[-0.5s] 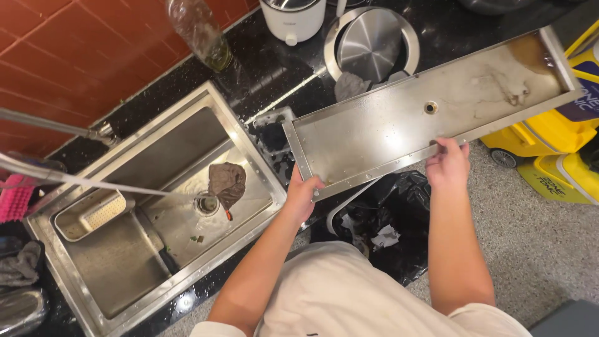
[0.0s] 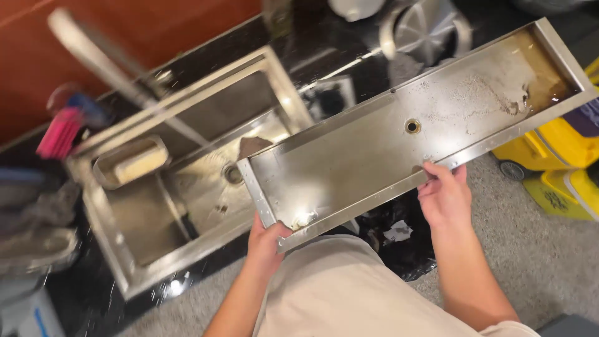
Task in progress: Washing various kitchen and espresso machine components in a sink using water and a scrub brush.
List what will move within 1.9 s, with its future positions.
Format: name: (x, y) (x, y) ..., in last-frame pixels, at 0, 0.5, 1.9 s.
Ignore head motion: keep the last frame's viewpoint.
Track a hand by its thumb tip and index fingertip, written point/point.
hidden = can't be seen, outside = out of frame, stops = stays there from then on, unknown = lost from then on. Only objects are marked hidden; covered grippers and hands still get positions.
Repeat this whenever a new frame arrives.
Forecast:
long stainless steel drip tray: (413, 129) (216, 200) (155, 194)
left hand: (287, 232)/(280, 200) outside/(137, 318) (94, 264)/(77, 250)
right hand: (431, 167)/(451, 144) (255, 220)/(266, 191) (327, 106)/(328, 83)

